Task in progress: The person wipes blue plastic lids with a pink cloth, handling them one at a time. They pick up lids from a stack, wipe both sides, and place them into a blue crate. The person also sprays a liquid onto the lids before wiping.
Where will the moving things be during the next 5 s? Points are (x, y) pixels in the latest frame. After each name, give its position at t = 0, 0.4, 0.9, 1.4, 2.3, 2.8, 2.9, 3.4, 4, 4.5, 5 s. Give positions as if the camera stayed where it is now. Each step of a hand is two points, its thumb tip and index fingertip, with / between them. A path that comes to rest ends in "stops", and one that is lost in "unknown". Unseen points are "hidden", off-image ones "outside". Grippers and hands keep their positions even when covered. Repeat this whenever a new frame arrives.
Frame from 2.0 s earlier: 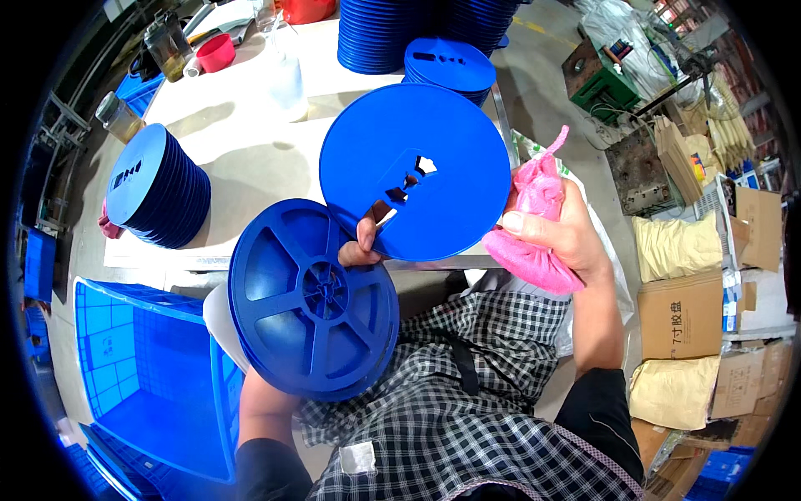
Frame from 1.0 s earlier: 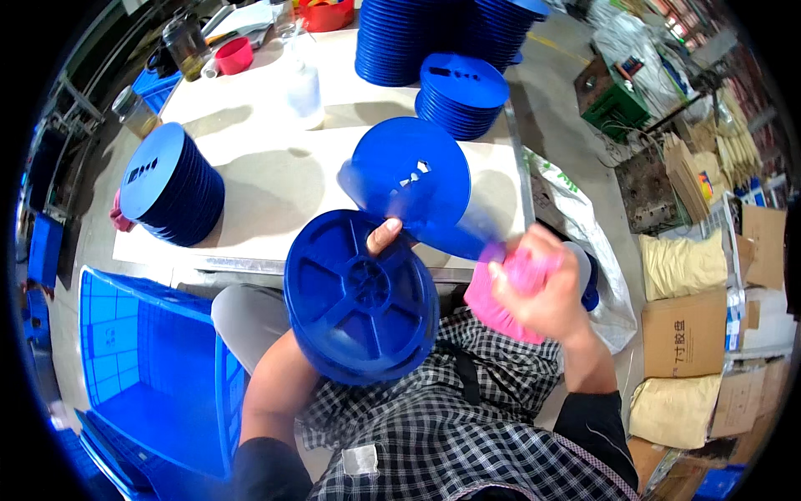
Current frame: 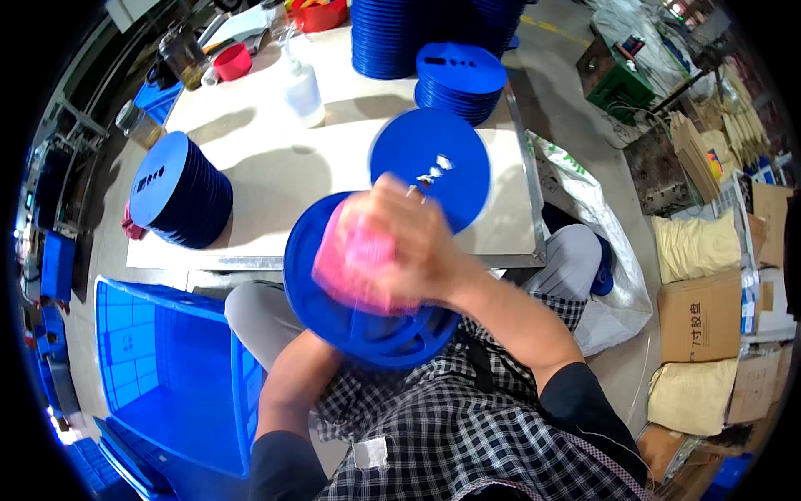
pink cloth pad: (363, 257) (523, 265) (580, 226) (460, 96) (376, 219) (528, 183) (434, 288) (395, 287) (399, 165) (480, 189) (478, 188)
bunch of blue lids: (365, 294) (335, 291) (337, 296) (381, 333) (367, 312) (356, 287) (358, 265) (367, 280) (400, 311) (285, 189) (133, 152)
blue plastic lid: (431, 167) (424, 166) (442, 174) (456, 208) (448, 166) (451, 209) hidden hidden hidden hidden hidden
left hand: (408, 223)/(418, 217) (381, 230)/(390, 220) (392, 251)/(398, 234) (425, 250)/(434, 239) (398, 232)/(408, 221) (404, 224)/(414, 211) (414, 226)/(424, 214) (422, 233)/(432, 220) (435, 251)/(440, 239) (266, 165)/(260, 150) (106, 173)/(112, 171)
right hand: (365, 263)/(368, 238) (507, 254)/(523, 244) (567, 195)/(589, 189) (430, 101)/(444, 89) (391, 208)/(395, 184) (487, 193)/(487, 183) (419, 262)/(427, 241) (382, 269)/(388, 248) (393, 159)/(402, 141) (478, 172)/(485, 157) (478, 170)/(485, 158)

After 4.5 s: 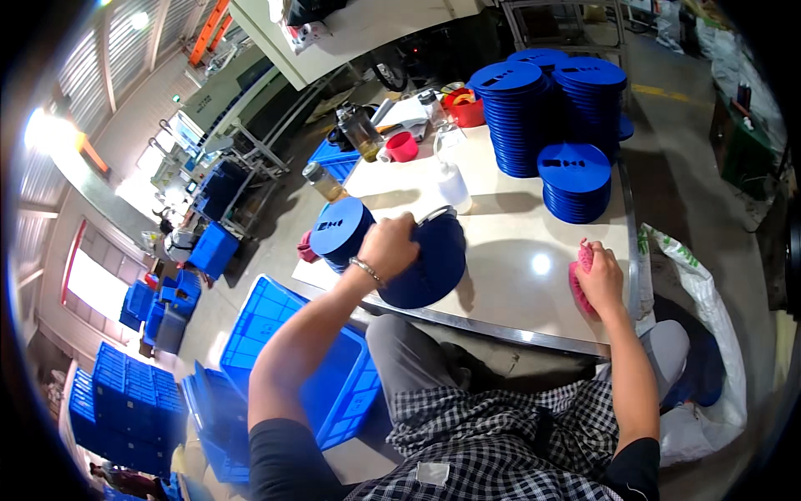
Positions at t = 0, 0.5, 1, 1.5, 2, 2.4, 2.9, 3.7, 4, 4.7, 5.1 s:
pink cloth pad: (582, 278) (581, 277) (603, 278) (590, 278) (522, 262) (508, 248) stops
bunch of blue lids: (425, 261) (311, 204) (349, 223) (339, 222) (341, 228) (345, 224) (346, 214) (455, 275) (458, 272) (309, 339) (331, 346)
left hand: (411, 241)/(408, 229) (287, 212)/(292, 212) (315, 224)/(317, 233) (311, 223)/(310, 232) (286, 213)/(309, 236) (298, 204)/(327, 227) (307, 200)/(324, 213) (422, 316)/(403, 246) (425, 314)/(405, 249) (260, 361)/(287, 333) (304, 349)/(310, 347)
right hand: (584, 262)/(590, 248) (585, 261)/(590, 249) (602, 261)/(613, 242) (591, 259)/(597, 247) (514, 255)/(525, 220) (353, 169)/(376, 189) (343, 183)/(355, 196) (457, 323)/(481, 261) (458, 320)/(475, 266) (310, 366)/(304, 320) (328, 366)/(318, 329)

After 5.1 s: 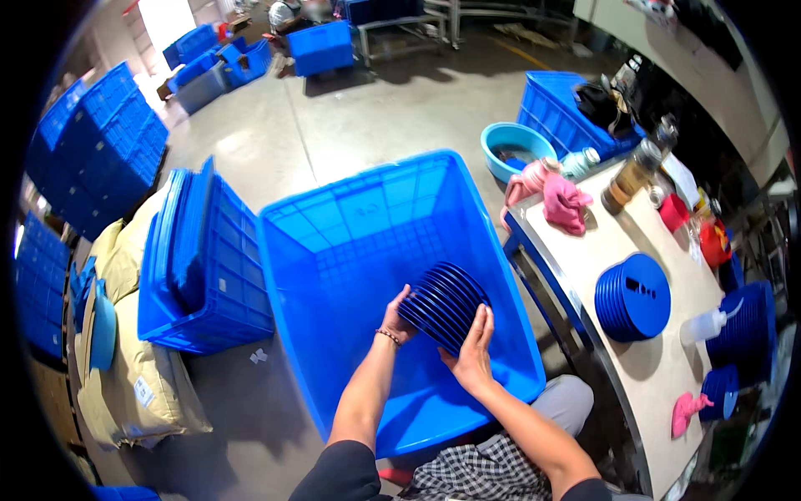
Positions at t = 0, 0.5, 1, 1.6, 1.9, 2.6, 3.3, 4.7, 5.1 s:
bunch of blue lids: (444, 307) (455, 334) (454, 353) (451, 346) (448, 340) hidden hidden (476, 341) (476, 341)
stack of blue lids: (632, 297) (632, 297) (632, 297) (632, 297) (632, 297) (619, 284) (653, 341) (423, 349) (423, 359)
left hand: (404, 281)/(416, 285) (430, 303)/(445, 307) (419, 310)/(426, 312) (425, 335)/(433, 342) (418, 339)/(418, 346) (626, 255)/(603, 266) (642, 336)/(646, 295) (395, 327)/(406, 329) (389, 320)/(403, 327)
right hand: (444, 347)/(486, 305) (451, 378)/(494, 339) (472, 373)/(484, 355) (519, 429)/(525, 407) (575, 409)/(579, 392) (642, 280)/(627, 287) (640, 374)/(688, 351) (431, 400)/(450, 375) (438, 396)/(453, 384)

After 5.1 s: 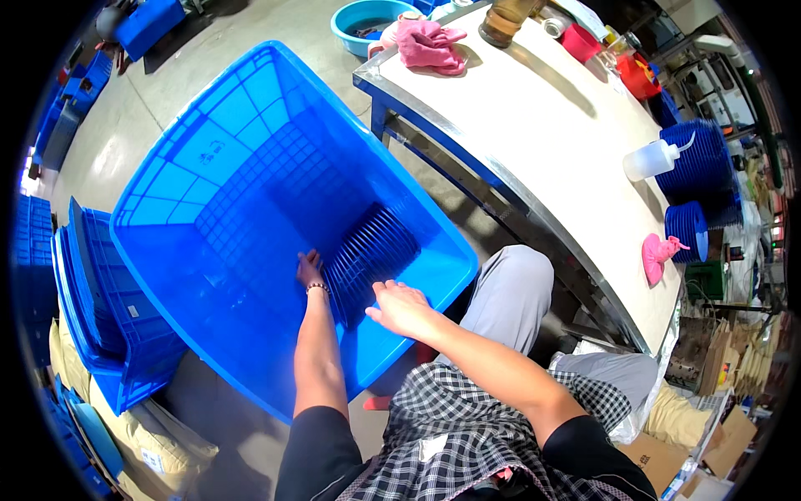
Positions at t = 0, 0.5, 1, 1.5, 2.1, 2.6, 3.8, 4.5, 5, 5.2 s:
pink cloth pad: (658, 257) (658, 257) (658, 257) (658, 257) (677, 276) (684, 256) (682, 266) (698, 301) (693, 285) (695, 286)
white squeeze bottle: (652, 160) (652, 160) (652, 160) (652, 160) (652, 160) (640, 158) (657, 304) (607, 107) stops
short stack of blue lids: (686, 230) (686, 230) (686, 230) (686, 230) (686, 230) (686, 230) (686, 230) (686, 230) (676, 200) (680, 211)
left hand: (300, 250)/(317, 249) (314, 272)/(332, 271) (310, 273)/(320, 272) (281, 240)/(279, 235) (602, 211)/(598, 178) (632, 175)/(625, 145) (636, 316)/(634, 276) (627, 148)/(609, 144) (664, 162)/(652, 168) (669, 174)/(657, 181)
right hand: (371, 314)/(382, 294) (383, 313)/(388, 292) (516, 342)/(516, 327) (625, 310)/(632, 303) (679, 275)/(670, 263) (695, 262)/(692, 242) (697, 274)/(689, 252) (701, 314)/(702, 296) (697, 295)/(697, 279) (699, 298)/(698, 282)

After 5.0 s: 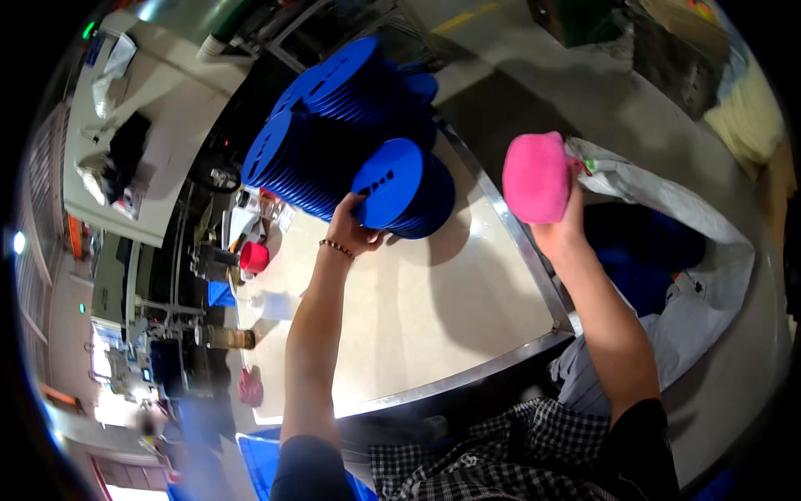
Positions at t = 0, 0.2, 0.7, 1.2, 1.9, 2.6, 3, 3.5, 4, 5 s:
pink cloth pad: (537, 178) (537, 181) (480, 153) (482, 193) (455, 281) (493, 246) (488, 253) (434, 305) (467, 275) (350, 366)
short stack of blue lids: (403, 188) (414, 188) (417, 179) (414, 230) (375, 315) (370, 350) (365, 336) (385, 298) (431, 304) (398, 297)
left hand: (359, 197)/(376, 203) (368, 198)/(388, 202) (376, 179)/(394, 196) (374, 231)/(397, 226) (349, 317)/(355, 306) (338, 340)/(330, 320) (333, 325)/(328, 315) (361, 325)/(374, 316) (402, 351)/(420, 332) (387, 348)/(394, 338)
right hand: (569, 162)/(543, 152) (570, 166)/(545, 157) (500, 131)/(487, 129) (502, 165)/(468, 169) (470, 246)/(445, 245) (525, 212)/(495, 202) (520, 221)/(491, 207) (473, 279)/(438, 247) (516, 255)/(470, 224) (372, 357)/(358, 350)

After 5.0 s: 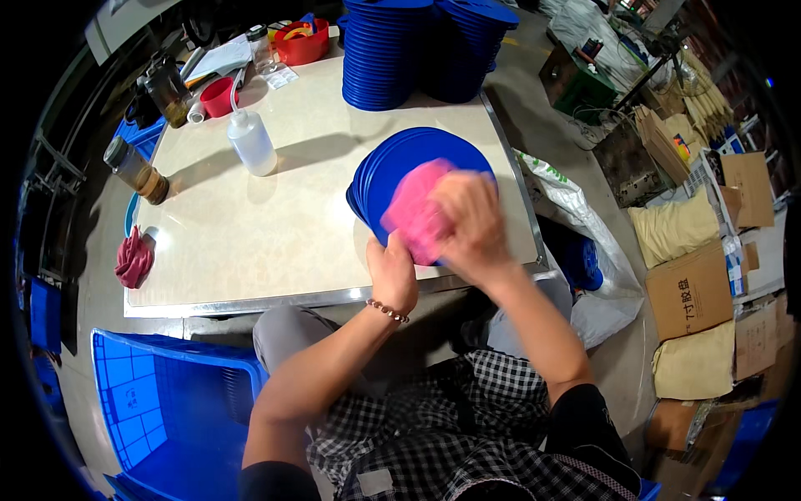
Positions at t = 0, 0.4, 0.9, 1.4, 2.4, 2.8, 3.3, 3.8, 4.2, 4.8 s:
pink cloth pad: (419, 209) (472, 196) (400, 170) (523, 187) (505, 217) (515, 201) (533, 188) (632, 264) (573, 216) (452, 201)
short stack of blue lids: (413, 188) (400, 180) (392, 188) (404, 178) (426, 180) (435, 178) (416, 182) (437, 181) (446, 180) (428, 179)
blue plastic lid: hidden hidden hidden hidden (429, 187) (445, 176) (477, 146) (610, 220) hidden hidden
left hand: (404, 225)/(414, 218) (396, 211)/(405, 203) (392, 212)/(405, 205) (390, 207)/(405, 199) (409, 209)/(412, 196) (423, 221)/(422, 203) (412, 205)/(417, 192) (403, 203)/(413, 190) (413, 210)/(423, 194) (410, 214)/(419, 201)
right hand: (418, 218)/(432, 196) (466, 196)/(479, 184) (413, 181)/(419, 163) (517, 181)/(497, 142) (502, 192)/(496, 194) (518, 166)/(507, 173) (529, 160)/(517, 161) (629, 252)/(633, 248) (559, 204)/(576, 187) (453, 203)/(459, 190)

